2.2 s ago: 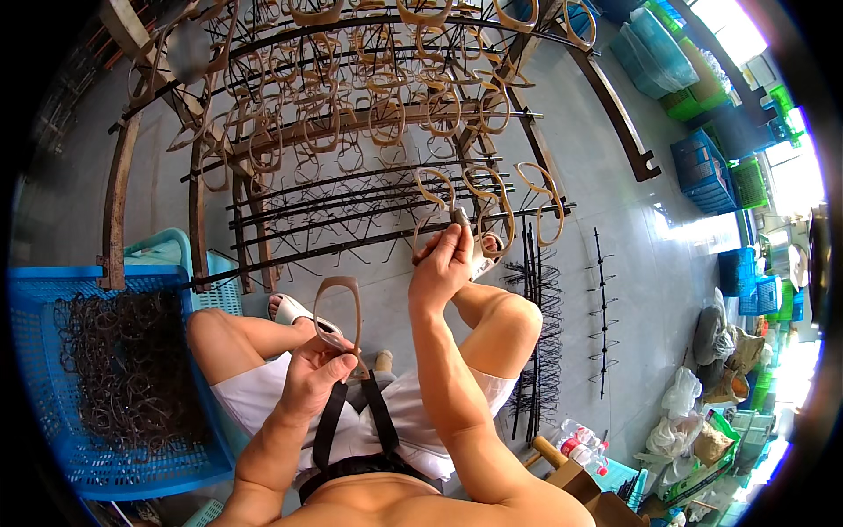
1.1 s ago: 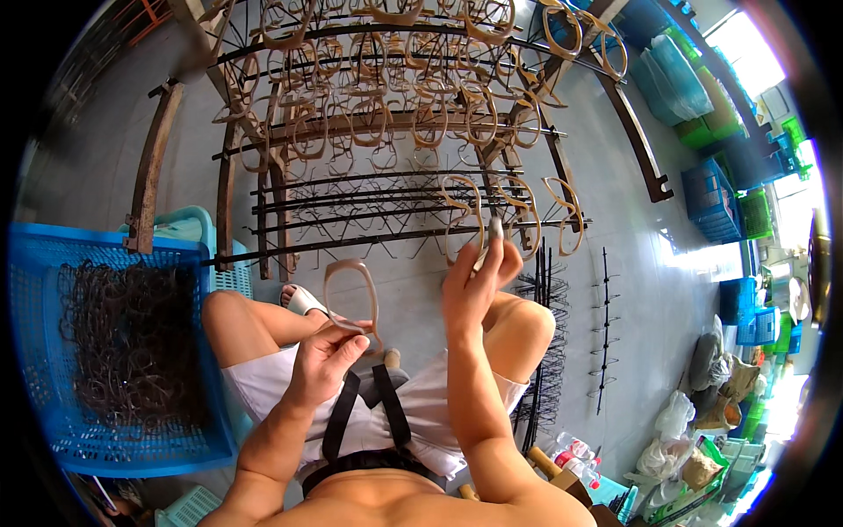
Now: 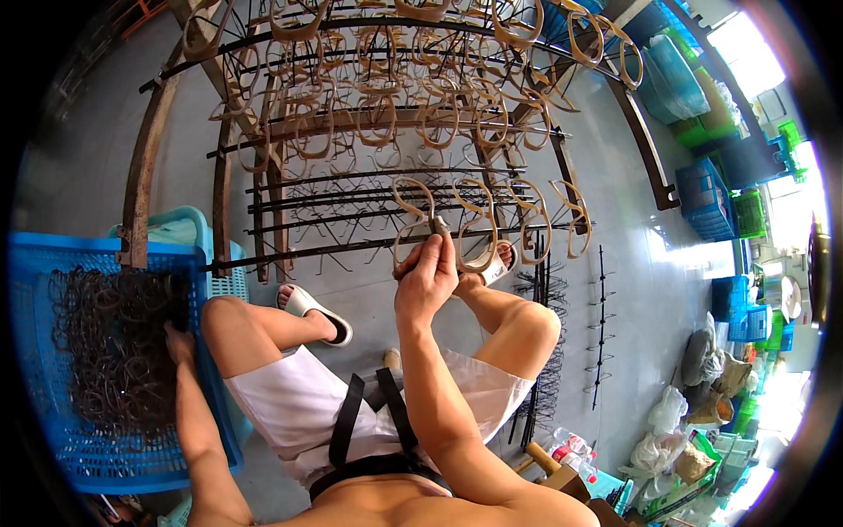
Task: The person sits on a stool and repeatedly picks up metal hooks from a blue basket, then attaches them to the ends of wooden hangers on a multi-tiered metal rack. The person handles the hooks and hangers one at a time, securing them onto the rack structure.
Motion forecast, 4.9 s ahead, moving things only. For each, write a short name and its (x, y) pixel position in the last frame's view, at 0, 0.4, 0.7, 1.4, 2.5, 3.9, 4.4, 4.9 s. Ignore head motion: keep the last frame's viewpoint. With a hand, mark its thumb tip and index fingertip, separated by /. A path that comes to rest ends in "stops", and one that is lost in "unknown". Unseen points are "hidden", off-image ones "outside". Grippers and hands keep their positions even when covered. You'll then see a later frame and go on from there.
tan eyeglass frame: (414, 227) (388, 235) (403, 232) (411, 229) stops
tan eyeglass frame: hidden hidden hidden (203, 347) (364, 229) (329, 237) (343, 237) (343, 237)
tan eyeglass frame: hidden hidden hidden (206, 328) (277, 319) (270, 323) (289, 340) (329, 234)
left hand: (184, 329)/(166, 318) (162, 335)/(158, 333) (181, 332)/(181, 335) (165, 347)/(196, 356) (233, 330)/(225, 317) (214, 337)/(213, 328) (216, 337)/(219, 335) (173, 302)/(176, 298)
right hand: (435, 237)/(421, 240) (404, 248)/(407, 227) (420, 241)/(414, 240) (233, 373)/(235, 330) (386, 256)/(395, 236) (341, 254)/(344, 238) (338, 299)/(353, 263) (312, 247)/(323, 233)

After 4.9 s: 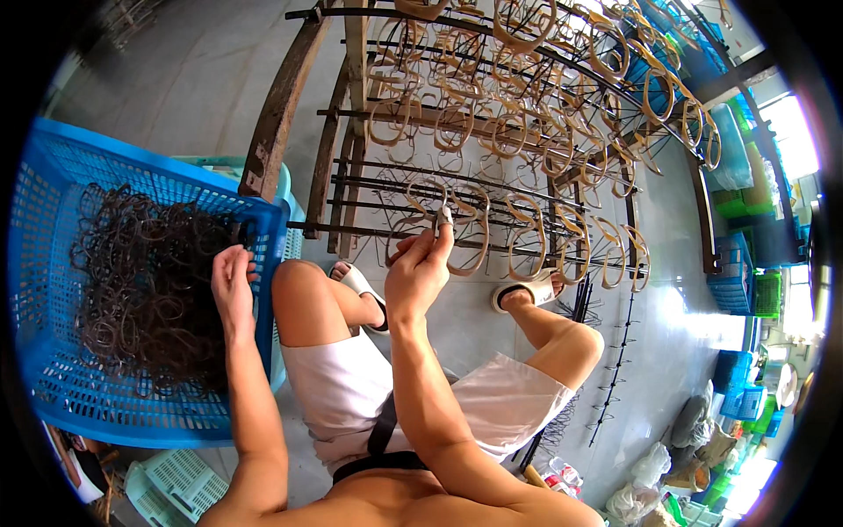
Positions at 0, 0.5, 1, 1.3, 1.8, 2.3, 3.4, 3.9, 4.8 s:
tan eyeglass frame: (421, 224) (401, 226) (394, 222) (405, 220) (404, 242) stops
tan eyeglass frame: hidden hidden hidden hidden hidden (313, 328) (641, 282) (568, 292) (673, 283)
left hand: (240, 251)/(242, 248) (243, 262)/(233, 247) (228, 267)/(211, 257) (248, 263)/(243, 269) (256, 307)/(236, 295) (270, 337)/(288, 328) (326, 241)/(335, 232) (357, 244)/(345, 237) (220, 240)/(217, 227)
right hand: (425, 233)/(435, 222) (412, 230)/(398, 235) (394, 238)/(403, 221) (408, 236)/(415, 224) (388, 312)/(399, 304) (368, 318)/(389, 262) (644, 303)/(640, 297) (586, 311)/(576, 303) (669, 300)/(667, 293)

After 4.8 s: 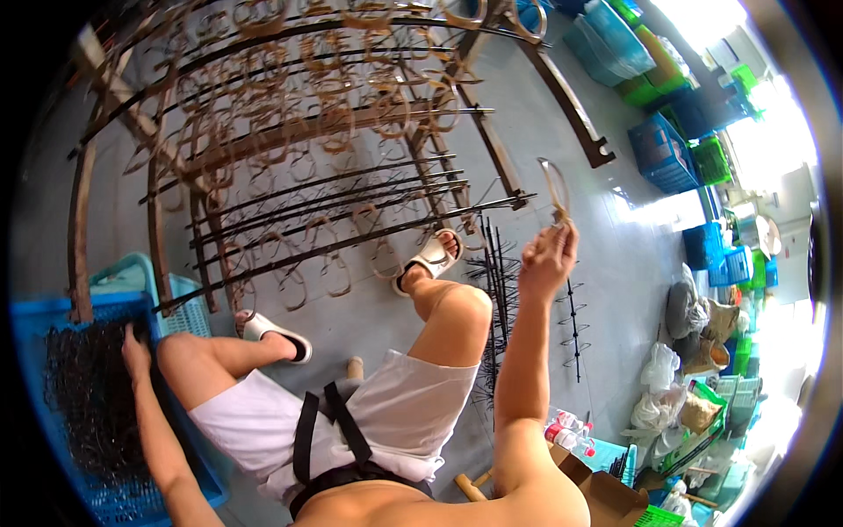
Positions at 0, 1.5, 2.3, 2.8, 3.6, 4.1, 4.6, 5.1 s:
tan eyeglass frame: (555, 204) (467, 209) (480, 209) stops
tan eyeglass frame: hidden hidden (172, 369) (412, 263) (435, 207) (413, 221) (421, 217) (429, 214)
tan eyeglass frame: hidden hidden hidden hidden hidden (157, 363) (122, 389) (203, 396)
tan eyeglass frame: hidden hidden hidden hidden hidden (159, 389) (131, 422) (184, 443)
left hand: (136, 334)/(130, 323) (142, 349)/(146, 341) (134, 389)/(149, 390) (150, 344)/(156, 329) (111, 352)/(94, 342) (164, 427)/(141, 394) (140, 461)/(110, 429) (179, 453)/(165, 413)
right hand: (564, 226)/(559, 218) (491, 216)/(489, 200) (473, 239)/(499, 216) (441, 269)/(431, 254) (459, 226)/(453, 221) (434, 231)/(432, 218) (446, 231)/(447, 216) (455, 219)/(452, 206)

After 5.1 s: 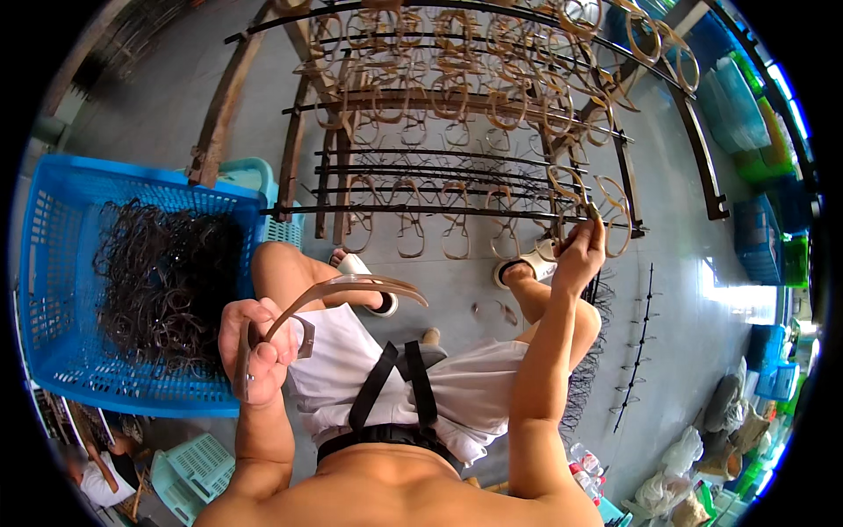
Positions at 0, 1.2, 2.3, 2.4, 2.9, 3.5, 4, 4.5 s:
tan eyeglass frame: (323, 303) (516, 212) (521, 202) (522, 200) (495, 205) (515, 201) stops
tan eyeglass frame: (274, 347) (418, 277) (421, 276) (421, 271) (407, 255) (392, 250) (466, 203) (459, 199)
left hand: (265, 354)/(263, 310) (437, 293)/(421, 254) (412, 305)/(411, 276) (414, 303)/(413, 275) (404, 277)/(400, 264) (391, 269)/(383, 254) (340, 225)/(323, 208) (300, 214)/(292, 206)
right hand: (587, 221)/(586, 208) (541, 238)/(529, 227) (542, 212)/(535, 205) (542, 213)/(535, 206) (514, 220)/(512, 207) (511, 235)/(527, 214) (479, 219)/(477, 211) (476, 217)/(470, 208)

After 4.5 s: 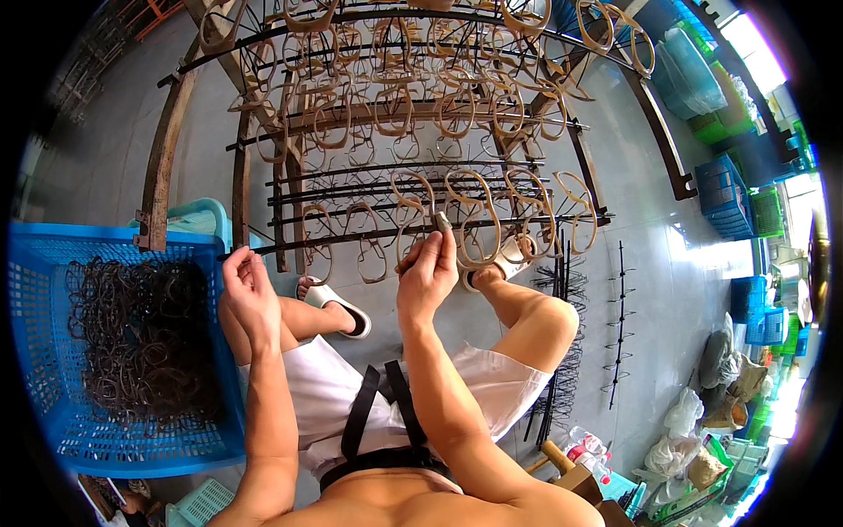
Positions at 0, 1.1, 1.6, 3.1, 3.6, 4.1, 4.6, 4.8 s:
tan eyeglass frame: (414, 220) (392, 228) (414, 223) stops
tan eyeglass frame: hidden hidden hidden (334, 317) (355, 227) (348, 228) (346, 224) (331, 227)
tan eyeglass frame: hidden hidden hidden hidden (160, 301) (183, 312) stops
left hand: (256, 257)/(247, 249) (252, 253)/(251, 249) (250, 248)/(248, 245) (206, 280)/(204, 279) (156, 301)/(160, 303) (171, 312)/(187, 314) stops
right hand: (433, 235)/(426, 226) (412, 244)/(417, 224) (452, 253)/(433, 256) (344, 312)/(336, 303) (381, 238)/(379, 223) (361, 247)/(362, 232) (354, 243)/(355, 229) (340, 249)/(344, 229)

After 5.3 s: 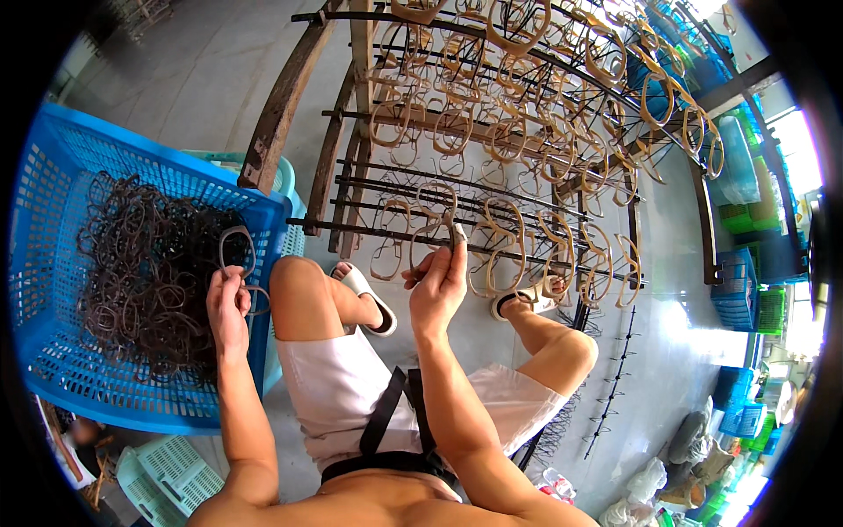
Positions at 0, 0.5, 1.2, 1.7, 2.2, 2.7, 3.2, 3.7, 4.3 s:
black hanger rod with wire clips: (477, 248) (477, 248) (477, 248) (477, 248) (477, 247) (471, 230) (602, 51) outside outside
tan eyeglass frame: (241, 269) (334, 366) (375, 220) (355, 222) (371, 229) hidden hidden hidden hidden
left hand: (232, 275)/(239, 273) (323, 365)/(320, 345) (236, 250)/(232, 238) (239, 274)/(235, 260) (300, 249)/(295, 226) (316, 221)/(315, 205) unknown
right hand: (440, 251)/(445, 235) (346, 360)/(333, 323) (386, 232)/(379, 231) (358, 235)/(367, 216) (411, 328)/(414, 307) (614, 273)/(621, 265) (763, 298)/(776, 290) (772, 132)/(775, 130) (755, 106)/(752, 94)

